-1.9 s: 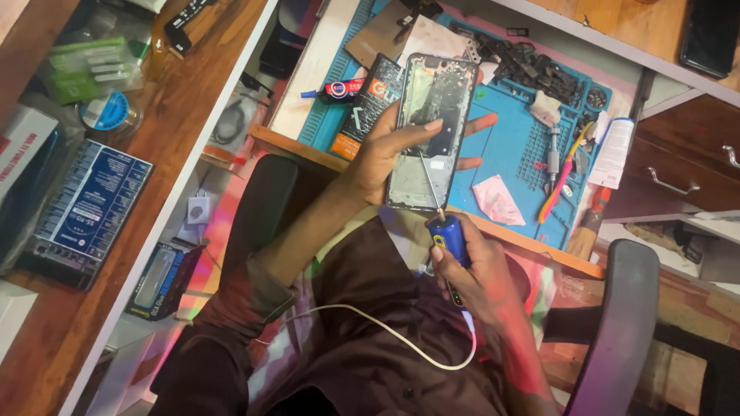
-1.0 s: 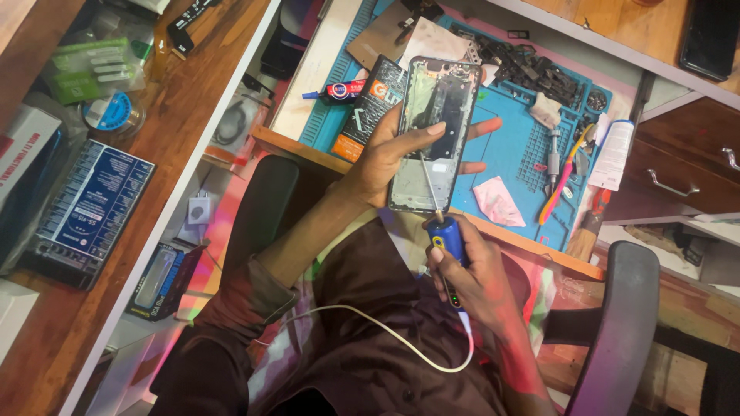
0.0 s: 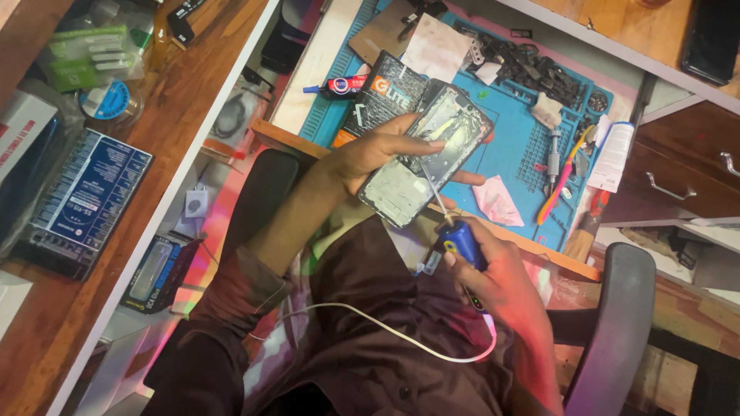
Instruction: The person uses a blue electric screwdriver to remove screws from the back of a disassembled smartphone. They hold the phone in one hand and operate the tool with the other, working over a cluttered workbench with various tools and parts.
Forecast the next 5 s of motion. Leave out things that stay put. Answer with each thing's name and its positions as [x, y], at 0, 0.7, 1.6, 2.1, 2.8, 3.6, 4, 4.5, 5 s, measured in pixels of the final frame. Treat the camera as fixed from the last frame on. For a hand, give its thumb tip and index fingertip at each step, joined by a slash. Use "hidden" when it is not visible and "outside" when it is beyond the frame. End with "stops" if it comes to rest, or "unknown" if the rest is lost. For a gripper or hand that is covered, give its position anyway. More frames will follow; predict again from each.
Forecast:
disassembled smartphone frame: [425, 155] [437, 142] [423, 127] [431, 131] [423, 134] [425, 136] [421, 135] [411, 134] [409, 137]
blue electric screwdriver: [462, 253] [469, 241] [454, 240] [454, 238] [447, 239] [456, 236] [450, 235] stops
left hand: [437, 144]/[469, 121] [443, 156]/[477, 97] [443, 145]/[436, 49] [454, 152]/[436, 58] [452, 153]/[415, 67] [452, 157]/[443, 78] [452, 156]/[448, 92] [447, 152]/[430, 88] [445, 158]/[433, 100]
right hand: [449, 257]/[444, 228] [458, 239]/[451, 217] [441, 233]/[438, 213] [440, 230]/[444, 208] [433, 229]/[440, 206] [440, 227]/[446, 207] [437, 226]/[446, 205] [430, 227]/[435, 210] [431, 227]/[434, 212]

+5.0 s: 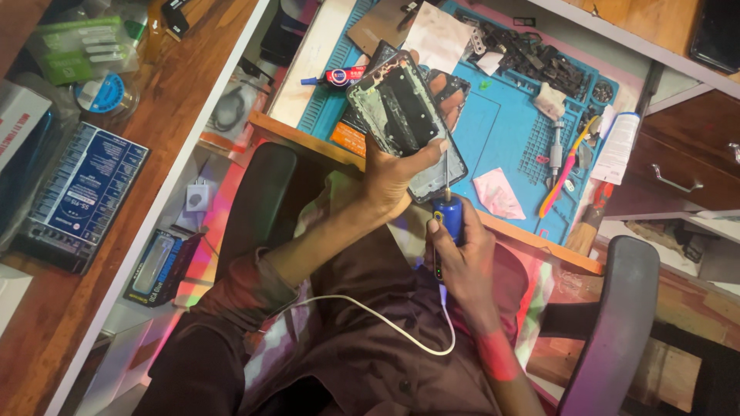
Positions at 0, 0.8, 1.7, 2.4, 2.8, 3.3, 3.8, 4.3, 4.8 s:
disassembled smartphone frame: [407, 127] [433, 132] [436, 138] [423, 129] [425, 132] [429, 135] [430, 140] [426, 139] [436, 146]
blue electric screwdriver: [446, 226] [472, 222] [466, 221] [461, 226] [460, 228] [466, 225] [473, 227] [469, 226] [476, 226]
left hand: [445, 149]/[432, 89] [455, 160]/[465, 108] [454, 167]/[463, 113] [457, 148]/[454, 84] [459, 148]/[454, 73] [455, 153]/[463, 87] [452, 161]/[464, 96] [454, 157]/[462, 96] [457, 168]/[472, 107]
right hand: [431, 219]/[434, 205] [456, 222]/[466, 197] [452, 219]/[458, 201] [447, 225]/[464, 188] [446, 225]/[475, 171] [449, 225]/[462, 187] [459, 229]/[468, 196] [454, 228]/[460, 194] [459, 229]/[467, 196]

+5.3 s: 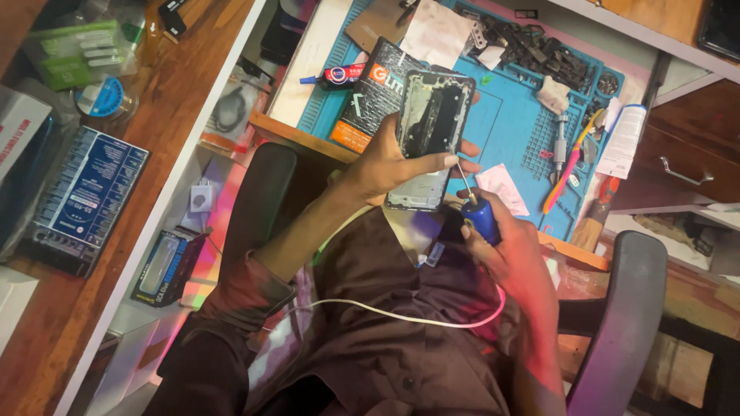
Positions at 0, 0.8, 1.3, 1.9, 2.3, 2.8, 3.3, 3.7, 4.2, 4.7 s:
disassembled smartphone frame: [430, 141] [429, 141] [429, 140] [432, 147] [432, 150] [425, 147] [427, 148] [429, 148] [430, 148] [436, 159]
blue electric screwdriver: [481, 223] [480, 223] [475, 221] [483, 218] [479, 222] [485, 222] [487, 222] [486, 221] [484, 220] [496, 214]
left hand: [452, 163]/[466, 105] [451, 163]/[465, 106] [453, 163]/[466, 107] [456, 170]/[472, 114] [454, 172]/[470, 123] [451, 166]/[464, 119] [453, 170]/[465, 122] [454, 169]/[464, 128] [456, 170]/[467, 122] [459, 178]/[472, 133]
right hand: [465, 229]/[469, 195] [462, 229]/[468, 196] [459, 223]/[465, 189] [465, 219]/[476, 186] [460, 228]/[474, 191] [467, 232]/[481, 192] [469, 234]/[482, 191] [469, 229]/[480, 189] [467, 225]/[479, 186] [475, 217]/[494, 180]

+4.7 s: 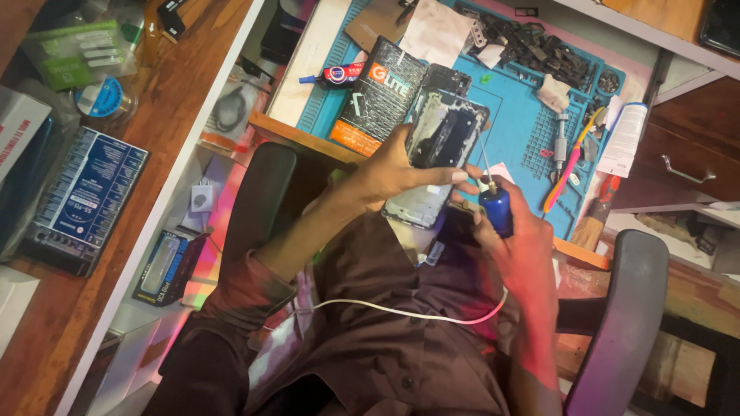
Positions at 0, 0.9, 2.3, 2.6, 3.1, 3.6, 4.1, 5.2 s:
blue electric screwdriver: [496, 214] [478, 220] [472, 218] stops
left hand: [459, 178]/[473, 133] [454, 162]/[469, 112] [455, 163]/[468, 125] [456, 165]/[467, 129] [462, 169]/[468, 136] stops
right hand: [475, 217]/[495, 180] [461, 226]/[474, 190] [456, 218]/[469, 184] stops

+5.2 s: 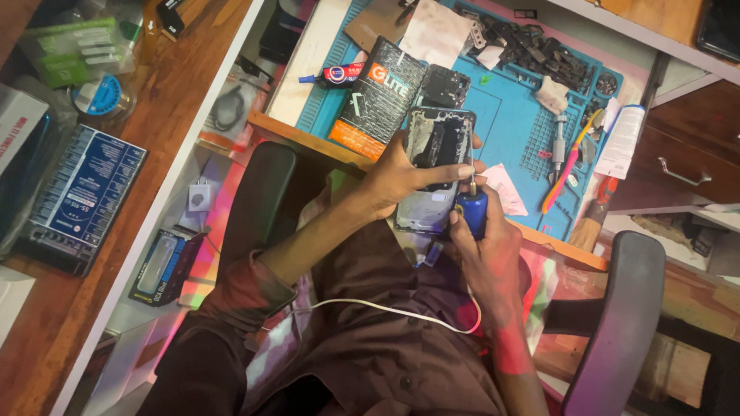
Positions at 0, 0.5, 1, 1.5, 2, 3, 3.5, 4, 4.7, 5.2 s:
disassembled smartphone frame: [436, 171] [435, 170] [435, 171] [434, 171] [431, 170] [431, 164] [429, 160] [426, 159] [430, 155] [417, 149]
left hand: [466, 173]/[470, 138] [465, 176]/[470, 139] [468, 176]/[472, 147] [466, 179]/[472, 149] [463, 174]/[468, 143] [457, 169]/[469, 127] [454, 163]/[464, 127] [452, 163]/[461, 126] [452, 162]/[466, 124] [434, 135]/[446, 103]

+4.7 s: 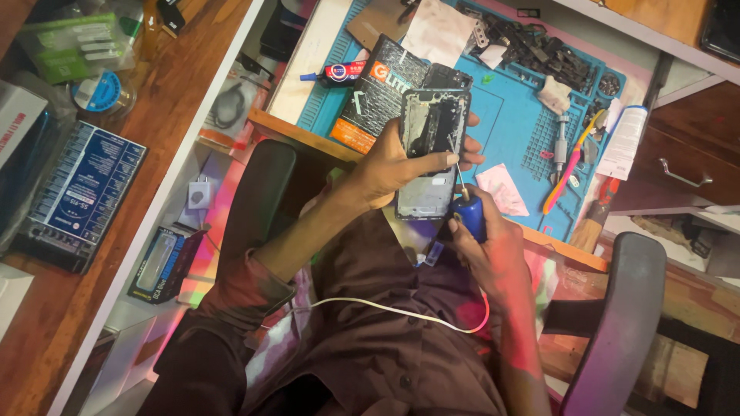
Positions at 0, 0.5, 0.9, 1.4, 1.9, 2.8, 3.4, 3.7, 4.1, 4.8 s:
disassembled smartphone frame: [432, 154] [420, 147] [431, 156] [464, 189] [408, 122] [412, 127] [414, 129] [420, 132] [422, 143] [416, 163]
blue electric screwdriver: [469, 221] [470, 223] [493, 221] [557, 211] [419, 260] [410, 251] [410, 252] [413, 252] stops
left hand: [455, 161]/[470, 122] [437, 134]/[450, 102] [363, 169]/[433, 100] [438, 133]/[507, 152] [384, 78]/[459, 75] [363, 89]/[413, 60] [362, 91]/[408, 56] [376, 87]/[427, 61] [396, 89]/[447, 74] [410, 96]/[465, 109]
right hand: [453, 223]/[462, 190] [451, 222]/[470, 178] [476, 205]/[499, 168] [529, 189]/[565, 156] [408, 259]/[400, 227] [395, 249]/[393, 223] [397, 251]/[395, 228] [399, 252]/[395, 226] [399, 252]/[395, 234] [402, 253]/[398, 234]

